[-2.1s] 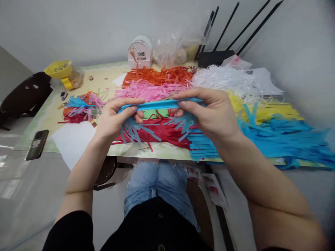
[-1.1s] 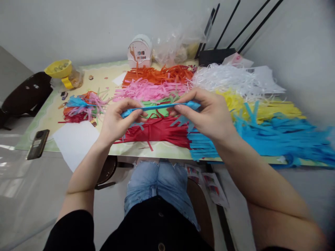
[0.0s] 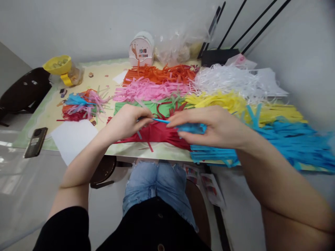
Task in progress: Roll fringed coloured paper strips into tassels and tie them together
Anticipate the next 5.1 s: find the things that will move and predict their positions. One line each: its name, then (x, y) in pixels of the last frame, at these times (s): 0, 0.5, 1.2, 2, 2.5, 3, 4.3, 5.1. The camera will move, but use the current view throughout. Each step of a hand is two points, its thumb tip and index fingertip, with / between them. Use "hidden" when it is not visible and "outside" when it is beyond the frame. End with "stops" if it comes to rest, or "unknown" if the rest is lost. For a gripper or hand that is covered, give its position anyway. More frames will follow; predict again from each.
blue fringed paper tassel: (161, 121) (158, 113) (124, 85) (127, 92) (126, 91) (128, 92) (131, 105) (128, 117)
left hand: (153, 121)/(152, 126) (147, 115)/(153, 113) (107, 81)/(111, 83) (113, 86)/(118, 92) (116, 85)/(120, 90) (120, 87)/(122, 92) (143, 95)/(141, 97) (146, 102)/(140, 106)
right hand: (180, 132)/(170, 129) (152, 120)/(154, 120) (146, 61)/(142, 64) (158, 72)/(161, 71) unknown

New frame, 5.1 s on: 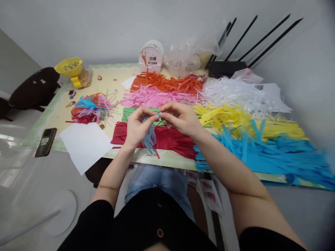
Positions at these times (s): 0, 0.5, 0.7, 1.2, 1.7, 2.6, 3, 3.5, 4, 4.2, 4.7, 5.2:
blue fringed paper tassel: (150, 132) (148, 121) (148, 123) (147, 135) (121, 119) (84, 96) stops
left hand: (164, 116)/(155, 117) (156, 99)/(149, 98) (153, 102)/(151, 106) (147, 115)/(144, 117) unknown
right hand: (159, 115)/(160, 115) (150, 98)/(151, 99) (149, 102)/(150, 104) (150, 101)/(151, 105) (212, 129)/(204, 129) (301, 127)/(297, 124) (250, 131)/(242, 127) (253, 126)/(247, 127) (254, 127)/(251, 126) (253, 126)/(251, 126) (253, 127)/(251, 125) (254, 129)/(250, 122)

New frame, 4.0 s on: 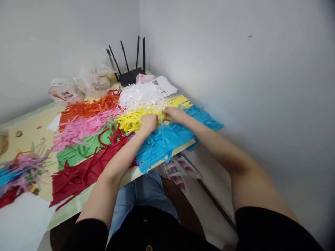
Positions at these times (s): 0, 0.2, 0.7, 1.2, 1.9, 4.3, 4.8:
yellow fringed paper tassel: hidden hidden hidden (151, 115) (154, 113) (130, 84) (74, 110)
left hand: (156, 119)/(156, 121) (157, 119)/(156, 119) (155, 116)/(155, 117) (145, 113)/(146, 109) (160, 118)/(159, 118) (106, 67)/(107, 65) (59, 104)/(70, 97)
right hand: (166, 118)/(165, 118) (166, 118)/(165, 118) (166, 118)/(165, 117) (166, 120)/(162, 116) (167, 116)/(166, 115) (154, 125)/(155, 119) (151, 128)/(152, 127)

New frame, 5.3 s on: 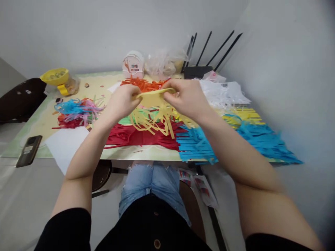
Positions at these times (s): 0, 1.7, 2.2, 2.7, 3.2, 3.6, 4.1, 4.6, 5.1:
yellow fringed paper tassel: (153, 102) (156, 120) (155, 114) (157, 118) (158, 117) (157, 117) (155, 119) (156, 117) (157, 120)
left hand: (138, 99)/(139, 101) (145, 121)/(137, 123) (144, 115)/(137, 116) (138, 116)/(141, 121) (149, 120)/(141, 115) (144, 117)/(140, 115) (144, 120)/(133, 127) (147, 120)/(141, 122) (143, 124)/(144, 124)
right hand: (165, 94)/(161, 95) (166, 116)/(165, 111) (163, 116)/(174, 116) (176, 119)/(171, 121) (170, 119)/(167, 109) (170, 117)/(168, 113) (171, 119)/(166, 123) (170, 119)/(170, 118) (172, 121)/(172, 120)

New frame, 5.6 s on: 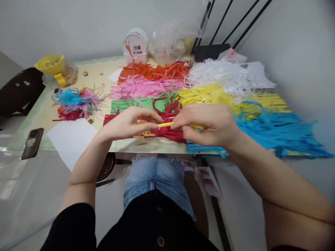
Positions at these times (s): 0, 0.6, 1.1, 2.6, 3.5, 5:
yellow fringed paper tassel: (165, 125) (154, 135) (125, 130) (103, 113) (110, 115) (139, 131)
left hand: (158, 127)/(160, 126) (145, 134)/(150, 132) (117, 122)/(122, 116) (94, 98)/(99, 105) (112, 96)/(115, 102) (151, 125)/(150, 126)
right hand: (179, 129)/(173, 135) (146, 135)/(148, 136) (114, 123)/(116, 123) (118, 85)/(119, 84) (118, 98)/(114, 97) (146, 125)/(150, 122)

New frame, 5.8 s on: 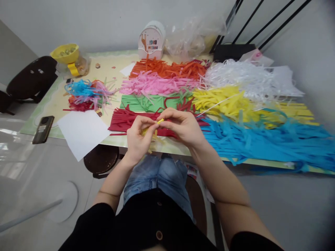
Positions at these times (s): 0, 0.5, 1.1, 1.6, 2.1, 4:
yellow fringed paper tassel: (152, 132) (150, 143) (150, 142) (149, 139) (151, 139) (98, 87)
left hand: (160, 123)/(153, 125) (162, 122)/(158, 126) (162, 124)/(149, 122) (162, 121)/(156, 123) (161, 129)/(153, 129) (150, 75)/(145, 76)
right hand: (158, 125)/(158, 122) (159, 124)/(158, 121) (157, 126)/(158, 128) (158, 122)/(160, 121) (158, 129)/(159, 130) (254, 115)/(245, 114)

